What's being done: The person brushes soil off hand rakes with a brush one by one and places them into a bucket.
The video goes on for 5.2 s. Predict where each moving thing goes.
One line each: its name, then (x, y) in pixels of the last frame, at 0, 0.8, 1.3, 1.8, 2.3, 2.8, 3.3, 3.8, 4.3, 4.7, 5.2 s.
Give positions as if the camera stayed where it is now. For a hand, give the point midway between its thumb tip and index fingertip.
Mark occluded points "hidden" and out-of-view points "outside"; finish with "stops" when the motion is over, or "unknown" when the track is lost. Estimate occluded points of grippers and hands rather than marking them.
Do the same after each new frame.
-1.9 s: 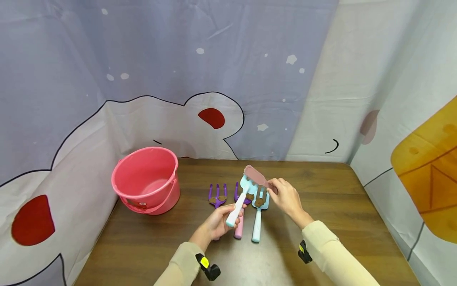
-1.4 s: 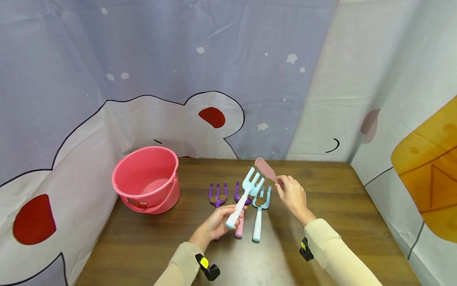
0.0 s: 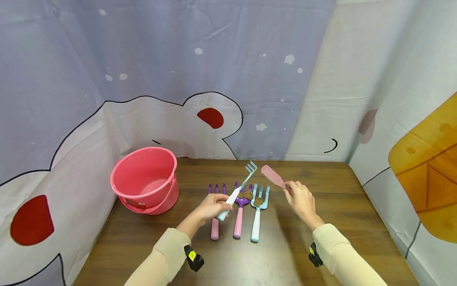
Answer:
light blue hand rake: (238, 190) (220, 177) (206, 173) (186, 167) (164, 166) (145, 167) (135, 174) (133, 177) (139, 180) (144, 183) (135, 192)
left hand: (232, 203) (211, 188) (197, 180) (176, 175) (155, 175) (136, 175) (125, 182) (123, 184) (128, 182) (134, 185) (132, 178)

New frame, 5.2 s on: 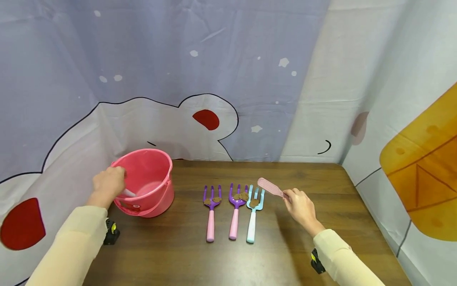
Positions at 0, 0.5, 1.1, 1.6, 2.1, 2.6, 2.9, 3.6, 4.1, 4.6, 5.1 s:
left hand: (127, 180) (133, 175) (155, 175) (174, 178) (190, 183) (204, 194) (209, 199) (213, 214) (210, 217) (205, 217) (201, 217)

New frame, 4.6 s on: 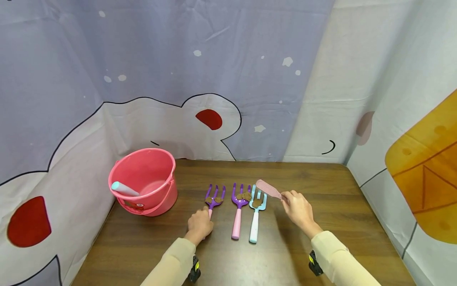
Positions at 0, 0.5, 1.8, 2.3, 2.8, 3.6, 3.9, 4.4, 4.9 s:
pink brush: (273, 191) (273, 192) (259, 190) (250, 192) (243, 199) (247, 200) (248, 200) (252, 199) (253, 199)
purple hand rake with pink handle: (210, 211) (208, 210) (216, 201) (222, 200) (224, 201) (223, 201) stops
left hand: (208, 217) (204, 216) (209, 206) (214, 205) stops
right hand: (281, 197) (280, 198) (268, 196) (260, 198) (253, 201) (256, 201) (258, 201) (261, 201) (263, 201)

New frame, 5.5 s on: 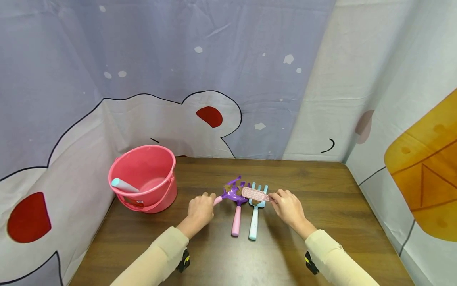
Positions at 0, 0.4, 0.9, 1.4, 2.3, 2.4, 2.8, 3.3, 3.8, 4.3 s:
pink brush: (260, 195) (262, 194) (244, 195) (252, 193) (265, 187) (265, 186) (247, 192) (237, 194) stops
purple hand rake with pink handle: (219, 199) (219, 197) (223, 198) (221, 198) (216, 197) (216, 197) (216, 197) (211, 196) (208, 198) (203, 201)
left hand: (212, 204) (211, 202) (215, 203) (213, 203) (209, 202) (209, 202) (208, 202) (204, 201) (200, 203) (196, 206)
right hand: (269, 197) (270, 197) (255, 196) (262, 195) (274, 191) (273, 190) (256, 194) (246, 196) stops

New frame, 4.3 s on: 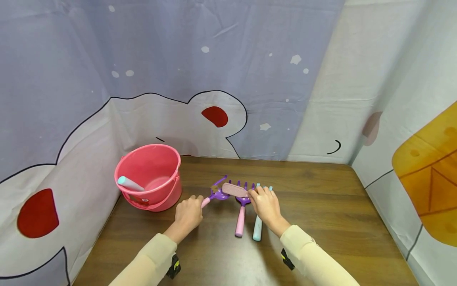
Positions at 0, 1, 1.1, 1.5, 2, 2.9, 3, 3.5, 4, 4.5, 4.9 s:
pink brush: (240, 191) (252, 187) (252, 186) (244, 183) (233, 187) (230, 193) (230, 193) (237, 191) stops
purple hand rake with pink handle: (207, 200) (199, 203) (199, 203) (205, 201) (213, 199) stops
right hand: (249, 193) (261, 190) (261, 189) (254, 187) (243, 190) (240, 195) (240, 194) (246, 192) stops

